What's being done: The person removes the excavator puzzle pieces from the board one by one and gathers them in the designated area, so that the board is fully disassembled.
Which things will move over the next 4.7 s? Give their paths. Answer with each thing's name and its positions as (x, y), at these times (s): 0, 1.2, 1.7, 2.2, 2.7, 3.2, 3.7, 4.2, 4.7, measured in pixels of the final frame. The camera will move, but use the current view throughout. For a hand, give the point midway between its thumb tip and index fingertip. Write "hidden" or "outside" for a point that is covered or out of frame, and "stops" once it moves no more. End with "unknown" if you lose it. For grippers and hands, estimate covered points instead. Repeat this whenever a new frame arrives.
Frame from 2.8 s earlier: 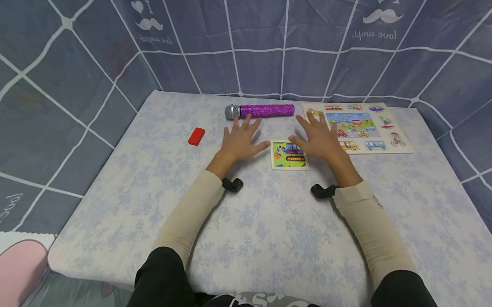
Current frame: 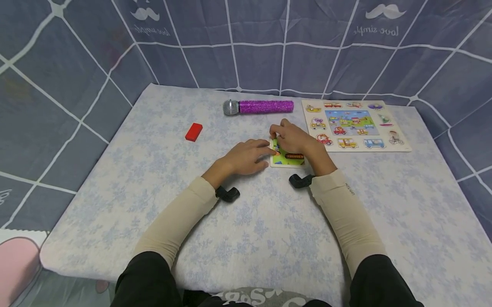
green corner jigsaw piece with excavator arm: (276, 142) (284, 138) (331, 160) (328, 162) stops
right hand: (273, 136) (280, 140) (326, 162) (324, 165) (325, 165) (320, 148) (280, 143) (280, 144) (283, 141)

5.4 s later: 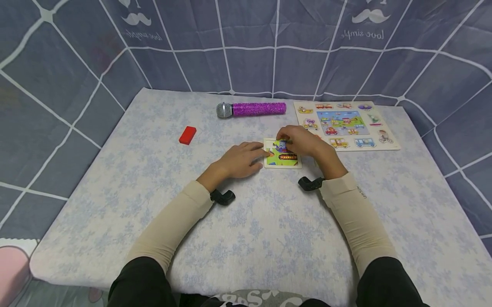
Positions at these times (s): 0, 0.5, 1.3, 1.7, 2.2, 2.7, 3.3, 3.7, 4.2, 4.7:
jigsaw piece with blue cab window: (282, 143) (281, 140) (331, 157) (333, 160) stops
right hand: (279, 143) (280, 138) (332, 155) (335, 159) (336, 159) (333, 151) (285, 143) stops

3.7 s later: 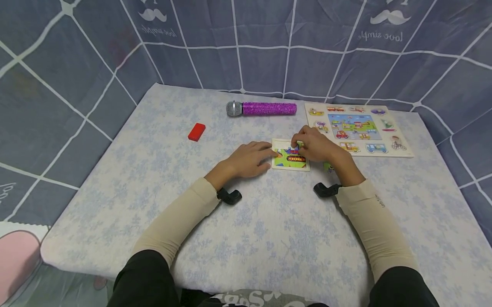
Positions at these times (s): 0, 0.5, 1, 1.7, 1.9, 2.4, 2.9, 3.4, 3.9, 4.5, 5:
green and blue corner jigsaw piece: (301, 145) (301, 145) (300, 144) (318, 139) (344, 146) (357, 164) stops
right hand: (294, 149) (293, 149) (294, 147) (316, 141) (339, 147) (358, 165) (361, 167) (361, 166) (353, 151) (277, 151) (277, 154)

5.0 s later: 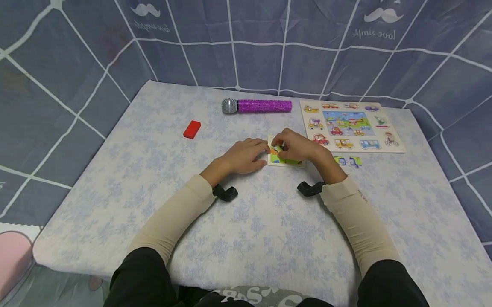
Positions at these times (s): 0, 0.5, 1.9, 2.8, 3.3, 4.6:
green and orange jigsaw piece: (276, 149) (277, 149) (306, 170) (314, 178) (324, 181) (325, 180)
right hand: (273, 151) (275, 149) (322, 159) (310, 182) (325, 181) (312, 163)

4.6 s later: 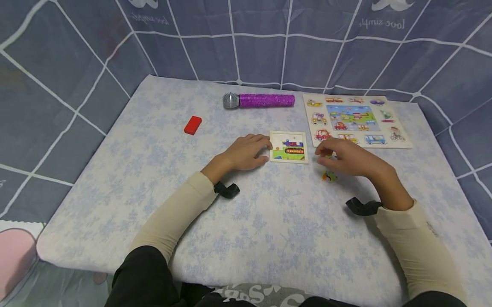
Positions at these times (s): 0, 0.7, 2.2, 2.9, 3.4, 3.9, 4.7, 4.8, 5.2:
purple and red cross-shaped jigsaw piece: (289, 147) (289, 147) (288, 143) (338, 158) (346, 175) stops
right hand: (315, 160) (288, 143) (287, 140) (340, 156) (348, 174) (350, 175) (296, 148) stops

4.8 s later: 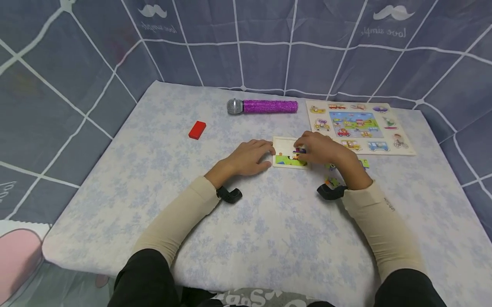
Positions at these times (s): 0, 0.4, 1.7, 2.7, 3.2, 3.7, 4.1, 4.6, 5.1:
jigsaw piece with red excavator track: (300, 152) (299, 153) (297, 149) (356, 171) (366, 180) stops
right hand: (295, 152) (296, 152) (293, 152) (356, 173) (366, 184) (367, 183) (363, 161) (289, 148) (281, 155)

